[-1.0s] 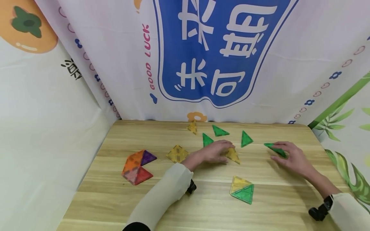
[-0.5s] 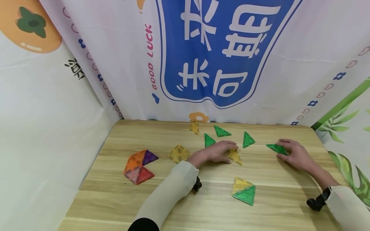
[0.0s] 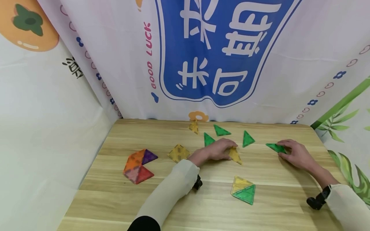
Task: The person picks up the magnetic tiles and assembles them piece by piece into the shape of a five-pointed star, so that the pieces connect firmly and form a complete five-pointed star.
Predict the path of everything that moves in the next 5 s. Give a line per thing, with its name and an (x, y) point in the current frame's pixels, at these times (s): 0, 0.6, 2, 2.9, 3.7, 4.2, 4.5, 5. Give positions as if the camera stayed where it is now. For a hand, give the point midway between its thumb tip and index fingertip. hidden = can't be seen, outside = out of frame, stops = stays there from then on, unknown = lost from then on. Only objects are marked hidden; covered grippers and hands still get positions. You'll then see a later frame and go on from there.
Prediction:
yellow triangular magnetic tile: (235, 155) (235, 158) (242, 166) stops
green triangular magnetic tile: (277, 148) (268, 152) (250, 162) (251, 165) stops
green triangular magnetic tile: (208, 139) (208, 139) (208, 139) (209, 142) (210, 145) (213, 150) (215, 151) (216, 148)
left hand: (229, 152) (229, 153) (236, 161) (208, 144) (207, 147) (207, 150) (208, 150) (211, 147)
right hand: (272, 149) (264, 154) (245, 163) (246, 144) (241, 142) stops

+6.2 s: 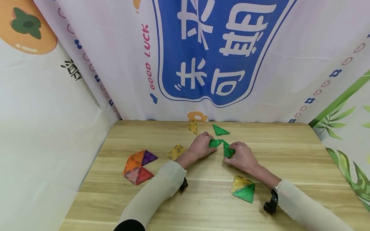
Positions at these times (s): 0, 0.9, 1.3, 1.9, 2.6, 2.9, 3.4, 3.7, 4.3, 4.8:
yellow triangular magnetic tile: (193, 127) (193, 127) (193, 127) (194, 128) (194, 129) (192, 131) (191, 135) (193, 138) stops
green triangular magnetic tile: (220, 131) (220, 131) (220, 131) (219, 131) (219, 131) (216, 132) (201, 142) (197, 145) stops
left hand: (210, 144) (210, 148) (197, 134) (191, 129) (190, 132) (188, 134) (185, 138) (186, 140) (185, 140) (170, 143)
right hand: (221, 153) (219, 153) (219, 140) (215, 134) (213, 133) (212, 134) (198, 143) (195, 145) (194, 146) (187, 153)

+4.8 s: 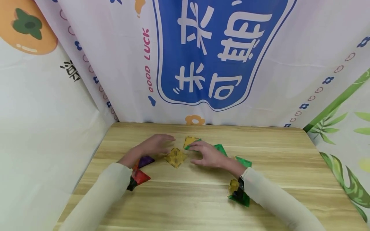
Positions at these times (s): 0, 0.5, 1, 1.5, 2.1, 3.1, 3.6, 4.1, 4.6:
orange, red and purple five-tile assembly: (140, 171) (140, 171) (135, 168) (136, 168) (142, 177) (175, 189) (200, 185) (203, 181) (204, 181)
left hand: (168, 146) (147, 154) (135, 160) (132, 163) (140, 171) (166, 184) (179, 187) (184, 180) (188, 178)
right hand: (184, 156) (167, 177) (148, 192) (139, 197) (145, 206) (183, 211) (202, 191) (205, 180) (203, 179)

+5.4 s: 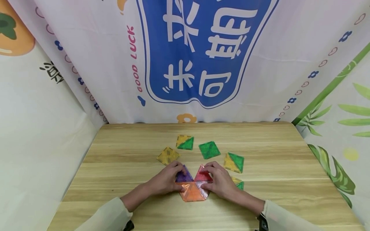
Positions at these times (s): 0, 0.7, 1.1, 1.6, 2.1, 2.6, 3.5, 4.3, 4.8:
left hand: (181, 183) (180, 181) (180, 178) (183, 178) (186, 181) (186, 181) (186, 181) (196, 149) (198, 147)
right hand: (196, 179) (196, 180) (197, 177) (198, 177) (195, 176) (194, 175) (193, 174) (206, 151) (205, 152)

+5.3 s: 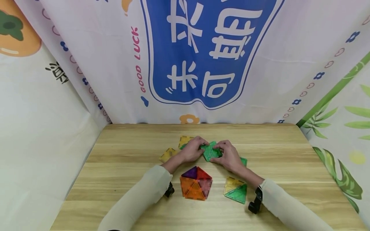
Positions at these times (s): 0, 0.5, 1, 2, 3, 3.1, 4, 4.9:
green triangular magnetic tile: (209, 150) (206, 153) (205, 161) (203, 167) (205, 172) stops
green triangular magnetic tile: (215, 153) (212, 158) (211, 165) (208, 172) (211, 177) (210, 179) stops
left hand: (201, 147) (200, 150) (198, 158) (195, 163) (186, 177) (186, 177) (165, 157) (162, 155)
right hand: (206, 154) (208, 156) (208, 164) (206, 165) (205, 172) (205, 174) (182, 156) (173, 157)

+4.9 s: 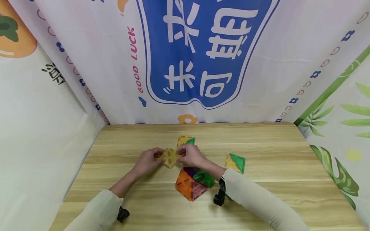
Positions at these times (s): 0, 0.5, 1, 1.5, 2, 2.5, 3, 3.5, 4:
green triangular magnetic tile: (208, 180) (208, 180) (208, 180) (208, 180) (208, 180) (208, 180) (208, 180) (208, 180) (201, 188)
yellow two-tile magnetic square: (169, 158) (171, 158) (172, 158) (181, 156) (191, 160) (191, 162) (193, 164) (193, 165) (201, 167)
left hand: (160, 155) (160, 156) (163, 158) (171, 155) (179, 158) (182, 160) (184, 166) (187, 172) (185, 171)
right hand: (171, 157) (172, 158) (173, 157) (182, 156) (192, 160) (193, 162) (191, 160) (190, 161) (200, 164)

